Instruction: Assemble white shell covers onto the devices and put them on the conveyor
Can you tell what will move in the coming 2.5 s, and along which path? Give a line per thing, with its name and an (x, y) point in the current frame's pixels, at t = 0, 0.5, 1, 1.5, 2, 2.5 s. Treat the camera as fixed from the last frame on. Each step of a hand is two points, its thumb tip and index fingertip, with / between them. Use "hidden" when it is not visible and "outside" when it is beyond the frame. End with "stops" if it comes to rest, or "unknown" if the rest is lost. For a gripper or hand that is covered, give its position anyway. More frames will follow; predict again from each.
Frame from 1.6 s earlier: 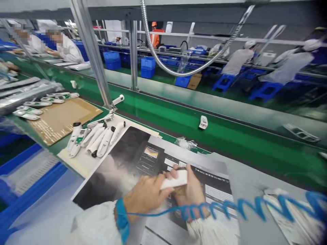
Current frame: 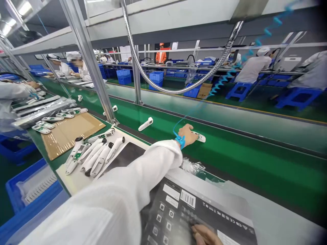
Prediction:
white device with green circuit board: (198, 137) (145, 204) (156, 211) (142, 200) (158, 219) outside
left hand: (199, 135)/(193, 129) (166, 195)/(166, 179) (163, 217)/(169, 211) (154, 187)/(153, 184) (162, 191)/(163, 203) outside/(209, 227)

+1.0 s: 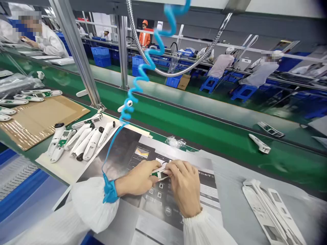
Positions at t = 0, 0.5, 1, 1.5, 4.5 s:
white device with green circuit board: (157, 172) (149, 163) (163, 173) (207, 187) (132, 106)
white shell cover: hidden hidden (256, 222) (198, 203) hidden
left hand: (160, 178)/(164, 174) (153, 158)/(149, 158) (158, 160)/(158, 170) (192, 190)/(193, 176) (157, 123)/(154, 118)
right hand: (168, 169)/(164, 172) (187, 143)/(189, 140) outside (228, 203)/(220, 198) unknown

